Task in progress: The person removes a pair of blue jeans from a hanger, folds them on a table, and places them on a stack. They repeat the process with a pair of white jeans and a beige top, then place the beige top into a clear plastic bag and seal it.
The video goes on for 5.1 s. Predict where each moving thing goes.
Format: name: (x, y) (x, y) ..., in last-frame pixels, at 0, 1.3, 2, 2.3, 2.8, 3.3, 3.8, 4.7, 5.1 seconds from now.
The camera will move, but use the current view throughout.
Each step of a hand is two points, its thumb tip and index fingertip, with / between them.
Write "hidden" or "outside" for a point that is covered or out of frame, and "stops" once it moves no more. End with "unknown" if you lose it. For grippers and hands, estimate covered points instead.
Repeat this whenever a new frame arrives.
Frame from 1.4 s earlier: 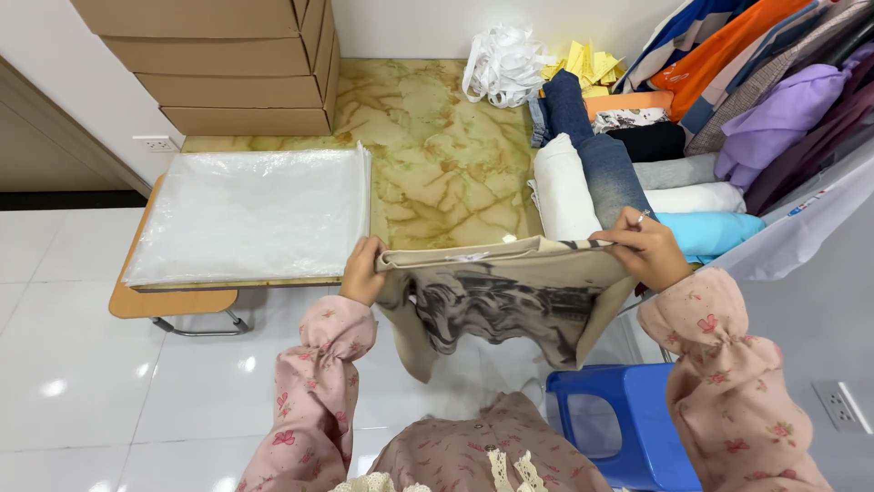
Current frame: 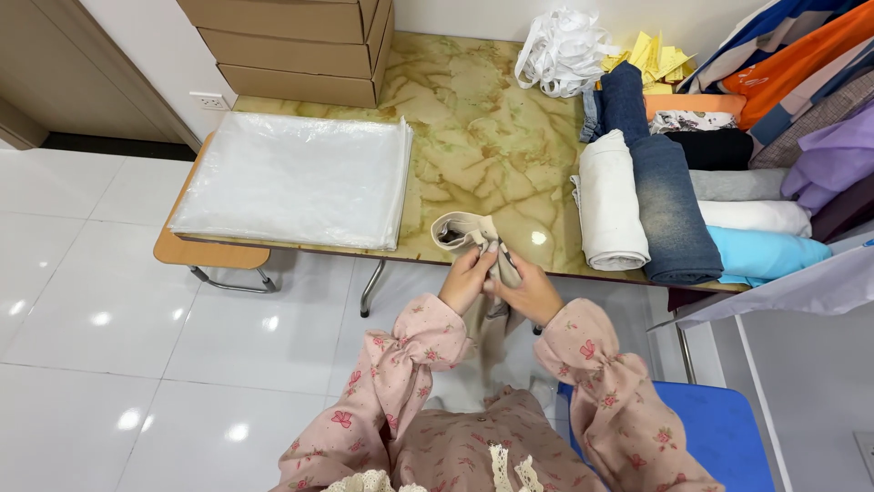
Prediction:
beige top: (481, 273) (487, 250) (500, 241) (525, 232) (507, 227) (519, 228) (527, 223) (548, 208) (551, 241)
left hand: (495, 242)/(498, 256) (445, 228)/(483, 263) (486, 258)/(481, 228) (496, 271)/(490, 184) (506, 211)/(505, 207) (491, 246)/(496, 209) (506, 259)/(516, 187) (513, 250)/(523, 186) (529, 245)/(545, 212)
right hand: (479, 283)/(483, 252) (507, 249)/(511, 229) (517, 245)/(530, 219) (528, 224)/(532, 221) (552, 256)/(561, 191) (526, 228)/(514, 212) (536, 224)/(526, 202) (569, 213)/(551, 204) (557, 281)/(538, 216)

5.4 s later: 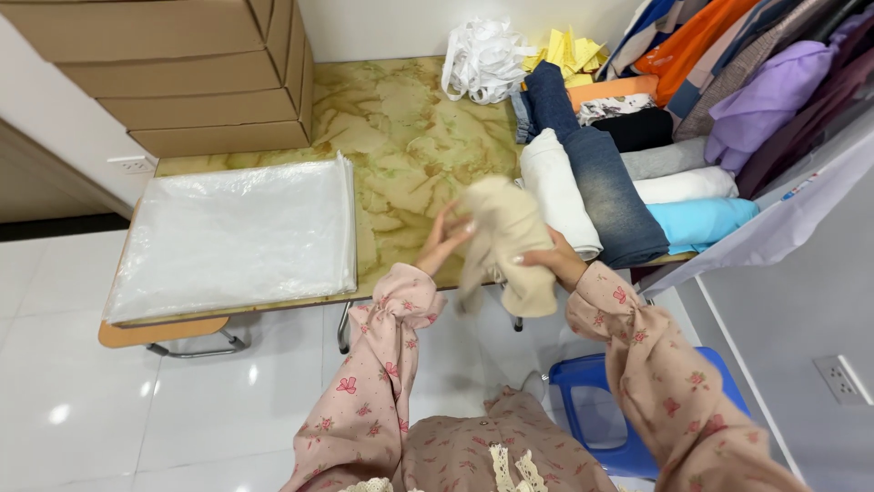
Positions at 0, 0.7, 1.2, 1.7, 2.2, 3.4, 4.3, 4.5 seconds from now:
beige top: (505, 243) (575, 214) (664, 190) (643, 167) (642, 177) stops
left hand: (473, 229)/(457, 198) (567, 192)/(550, 187) (674, 185)/(641, 168) (599, 177)/(594, 177) (594, 183)/(591, 185) (336, 225)/(341, 220) (341, 277)/(329, 265) (339, 276)/(327, 265)
right hand: (512, 261)/(515, 227) (571, 230)/(584, 210) (667, 194)/(650, 196) (643, 170)/(651, 163) (668, 165)/(681, 163) (524, 195)/(526, 191) (487, 269)/(487, 246) (488, 270)/(487, 247)

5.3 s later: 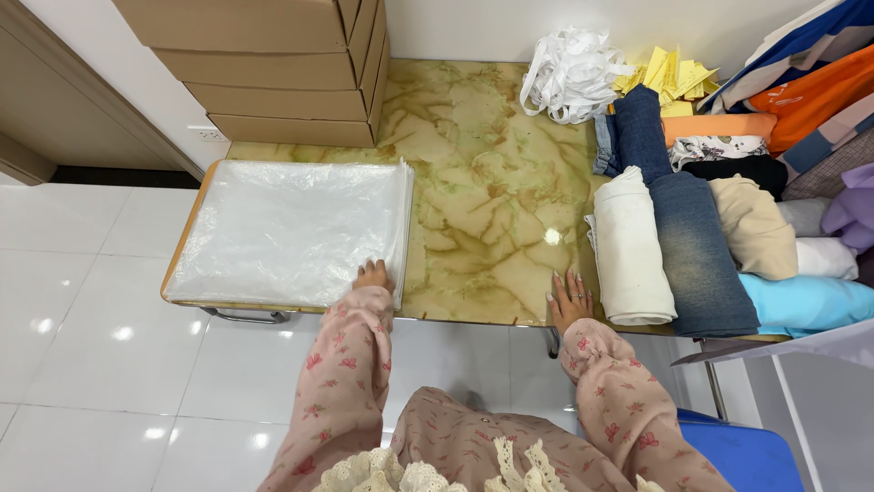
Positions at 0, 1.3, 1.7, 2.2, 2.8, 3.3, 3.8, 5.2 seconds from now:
clear plastic zip bag: (294, 232) (387, 262) (391, 259) (401, 251) (383, 273) (365, 263) (367, 273) (343, 225)
left hand: (391, 279)/(383, 266) (478, 252)/(476, 249) (483, 255)/(480, 249) (506, 305)/(500, 274) (414, 264)/(416, 271) (375, 257)/(382, 268) (252, 260)/(263, 271) (389, 202)/(378, 200)
right hand: (547, 296)/(552, 274) (482, 251)/(472, 235) (491, 250)/(490, 235) (504, 236)/(494, 225) (423, 267)/(415, 254) (385, 263)/(398, 268) (466, 184)/(471, 185) (394, 227)/(394, 230)

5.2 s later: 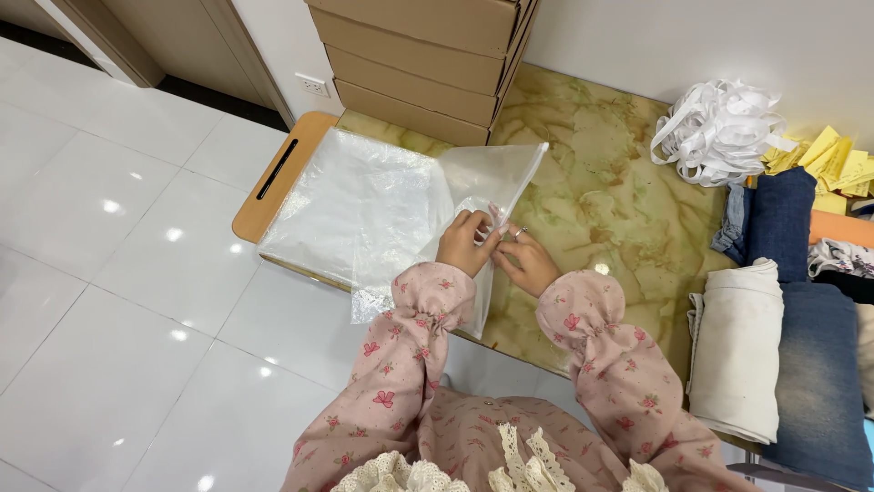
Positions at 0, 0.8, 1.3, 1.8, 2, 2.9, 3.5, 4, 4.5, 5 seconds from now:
beige top: (867, 362) (867, 362) (867, 362) (867, 362) (867, 362) outside outside (704, 275) (628, 274) (616, 266)
clear plastic zip bag: (437, 232) (451, 225) (473, 236) (502, 252) (524, 250) (509, 254) (520, 250) (509, 249) (515, 236) (522, 235)
left hand: (500, 232)/(488, 227) (514, 226)/(506, 226) (513, 239)/(508, 216) (553, 252)/(565, 228) (566, 261)/(591, 236) (584, 293)/(584, 274) (590, 290)/(584, 270) (587, 284)/(580, 265) (581, 286)/(580, 260) (572, 265)/(574, 246)
right hand: (494, 257)/(492, 258) (519, 248)/(519, 263) (571, 264)/(579, 273) (572, 284)/(608, 268) (581, 296)/(585, 275) (859, 394)/outside outside (734, 284)/(696, 282) (634, 264)/(639, 264) (615, 263)/(643, 256)

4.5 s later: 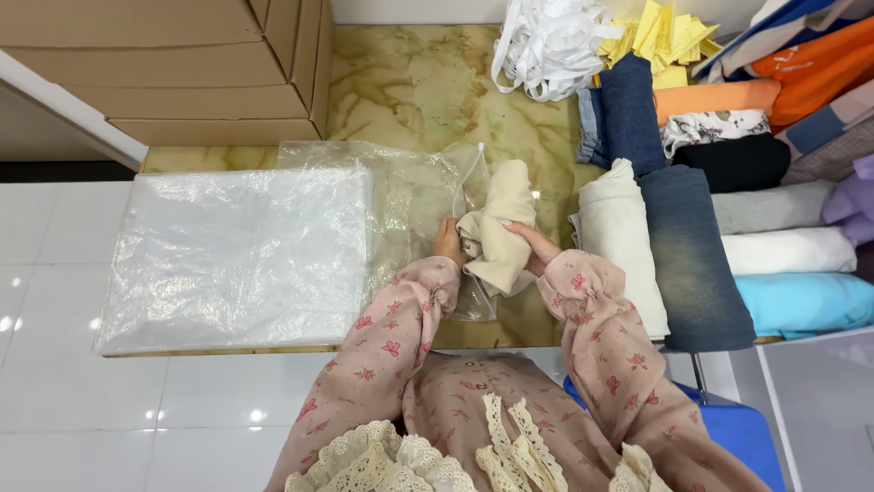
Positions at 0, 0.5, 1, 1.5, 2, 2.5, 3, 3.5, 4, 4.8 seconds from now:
beige top: (500, 230) (479, 227) (423, 223) (446, 203) (485, 206) (464, 164) (438, 128) (454, 134) (448, 120) (456, 89)
clear plastic zip bag: (389, 225) (392, 224) (391, 226) (426, 194) (463, 179) (451, 160) (440, 161) (449, 164) (448, 161) (454, 144)
left hand: (471, 251)/(462, 226) (451, 236)/(446, 216) (469, 225)/(472, 208) (510, 237)/(516, 229) (463, 251)/(435, 223) (432, 253)/(433, 244) (438, 236)/(442, 229) (432, 239)/(434, 234) (428, 240)/(433, 235) (411, 235)/(416, 233)
right hand: (498, 220)/(513, 211) (482, 225)/(510, 204) (457, 225)/(459, 201) (464, 230)/(473, 211) (493, 203)/(503, 206) (478, 177)/(505, 179) (439, 145)/(457, 137) (488, 215)/(505, 196) (449, 156)/(462, 151) (469, 138)/(479, 111)

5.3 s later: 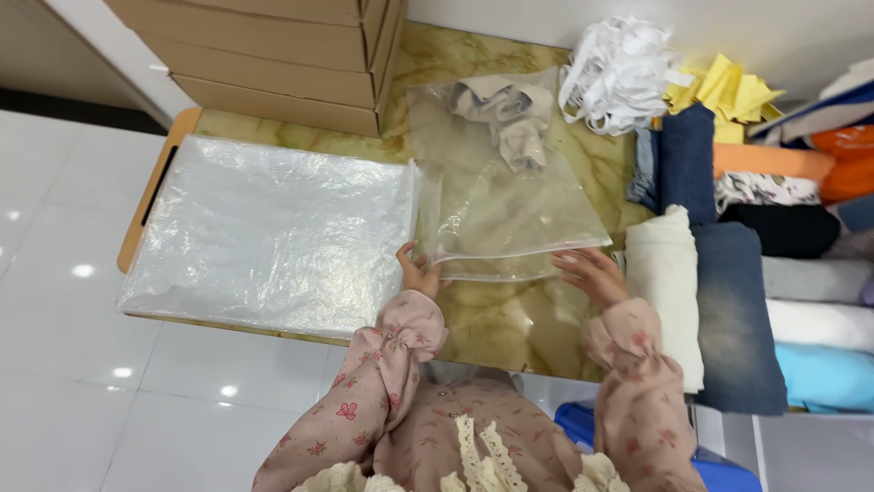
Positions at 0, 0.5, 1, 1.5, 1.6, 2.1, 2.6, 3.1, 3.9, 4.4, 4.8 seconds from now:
beige top: (508, 118) (507, 125) (507, 157) (512, 159) (514, 158) (510, 161) (510, 164) (505, 165) (507, 165) (500, 168) (500, 168)
clear plastic zip bag: (503, 178) (504, 183) (485, 206) (489, 211) (490, 212) (480, 210) (481, 211) (474, 209) (491, 211) (469, 223) (469, 223)
left hand: (440, 263)/(408, 242) (421, 261)/(429, 242) (444, 265)/(448, 265) (446, 256)/(453, 256) (438, 254)/(451, 257) (559, 322)/(549, 327) (541, 305)/(535, 313) (545, 304)/(542, 319) (394, 266)/(393, 279) (364, 232)/(368, 253) (377, 227)/(379, 227)
right hand: (571, 263)/(567, 245) (614, 238)/(618, 248) (555, 300)/(557, 309) (569, 307)/(578, 321) (567, 306)/(579, 324) (544, 313)/(545, 324) (543, 306)/(554, 321) (547, 298)/(541, 313) (596, 298)/(605, 320) (572, 272)/(552, 297) (565, 252)/(567, 257)

